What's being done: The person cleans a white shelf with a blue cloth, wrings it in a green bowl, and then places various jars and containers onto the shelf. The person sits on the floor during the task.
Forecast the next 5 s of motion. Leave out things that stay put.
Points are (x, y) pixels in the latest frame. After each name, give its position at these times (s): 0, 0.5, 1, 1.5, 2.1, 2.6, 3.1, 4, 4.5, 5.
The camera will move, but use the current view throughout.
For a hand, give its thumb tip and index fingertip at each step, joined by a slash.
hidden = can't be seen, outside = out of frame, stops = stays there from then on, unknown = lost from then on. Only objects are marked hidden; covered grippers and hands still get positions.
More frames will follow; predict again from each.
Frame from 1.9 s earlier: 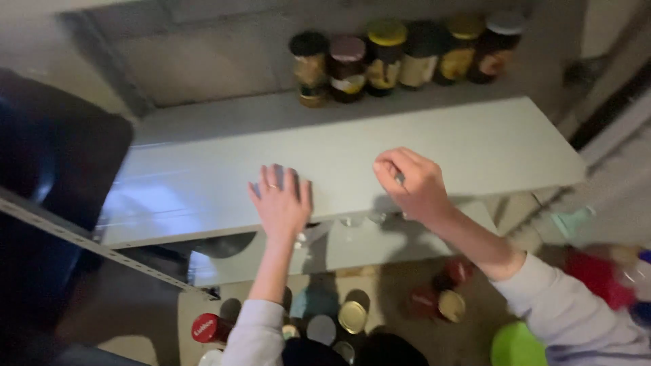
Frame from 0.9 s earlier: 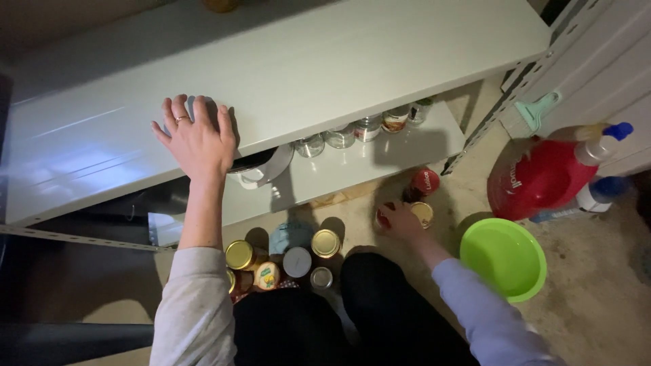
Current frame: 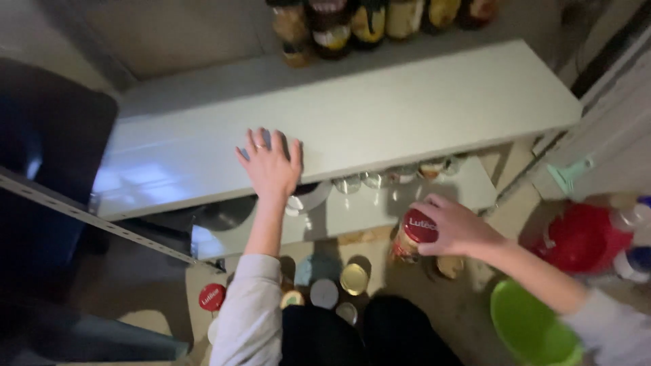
tall red-lidded Lutèce jar with beige contents: (412, 237) (342, 140) (247, 53) (242, 30) (254, 34) (252, 30) (261, 42) stops
left hand: (298, 143)/(279, 135) (296, 143)/(276, 133) (291, 144)/(269, 132) (291, 140)/(267, 127) (291, 138)/(268, 125) (293, 138)/(270, 125) (294, 139)/(270, 126) (295, 146)/(280, 132) (346, 205)/(348, 187) (396, 271)/(399, 258)
right hand: (419, 254)/(413, 213) (353, 134)/(340, 75) (232, 42)/(233, 2) (222, 13)/outside (234, 13)/outside (236, 13)/outside (252, 2)/outside (433, 173)/(435, 160) (459, 240)/(464, 229) (443, 269)/(444, 245)

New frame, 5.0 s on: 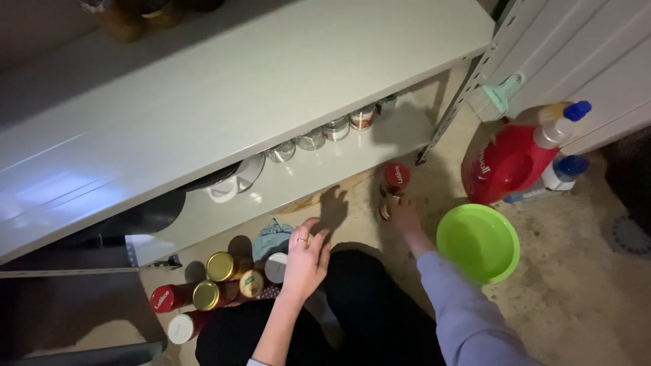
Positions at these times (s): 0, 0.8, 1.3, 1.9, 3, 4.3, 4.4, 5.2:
tomato sauce jar with white label and gold lid: (389, 209) (387, 224) (352, 228) (224, 216) (68, 232) (30, 51) (27, 43) (57, 28)
left hand: (327, 245)/(328, 231) (284, 235)/(287, 222) (191, 231)/(188, 215) (180, 225)/(249, 216) (104, 294)/(92, 226) (88, 153)/(70, 146) (88, 152)/(71, 146) (76, 155)/(62, 147)
right hand: (389, 219)/(387, 195) (384, 230)/(387, 217) (361, 242)/(353, 194) (226, 230)/(172, 159) (68, 225)/outside outside outside (16, 20)/outside

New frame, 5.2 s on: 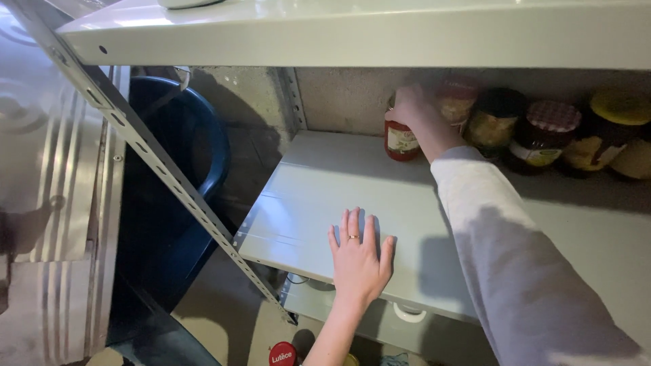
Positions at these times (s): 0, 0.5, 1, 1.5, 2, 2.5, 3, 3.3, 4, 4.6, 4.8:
left hand: (390, 238)/(373, 219) (393, 237)/(374, 218) (393, 239)/(375, 219) (408, 262)/(406, 244) outside outside outside outside (593, 306)/(575, 286) (615, 319)/(575, 288) (617, 321)/(581, 287)
right hand: (384, 118)/(402, 110) (392, 132)/(401, 123) (521, 278)/(520, 259) outside outside outside outside outside outside outside outside

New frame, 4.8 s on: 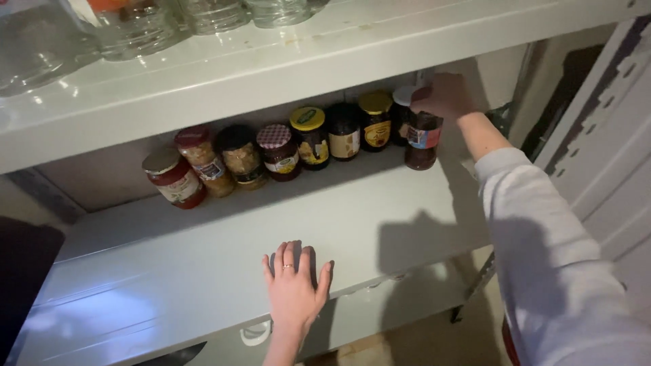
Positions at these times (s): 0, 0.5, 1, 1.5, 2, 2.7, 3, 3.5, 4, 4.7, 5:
unlabelled red sauce jar with gold lid: outside outside outside outside outside outside outside outside outside outside (137, 292)
left hand: (327, 265)/(309, 253) (330, 265)/(311, 252) (328, 264)/(311, 254) (282, 292)/(283, 274) outside outside outside outside outside outside (132, 321)/(116, 317)
right hand: (414, 109)/(435, 97) (417, 107)/(435, 100) (424, 96)/(440, 90) (401, 265)/(403, 245) outside/(320, 355) outside outside outside outside outside/(163, 311) (139, 290)/(114, 234)

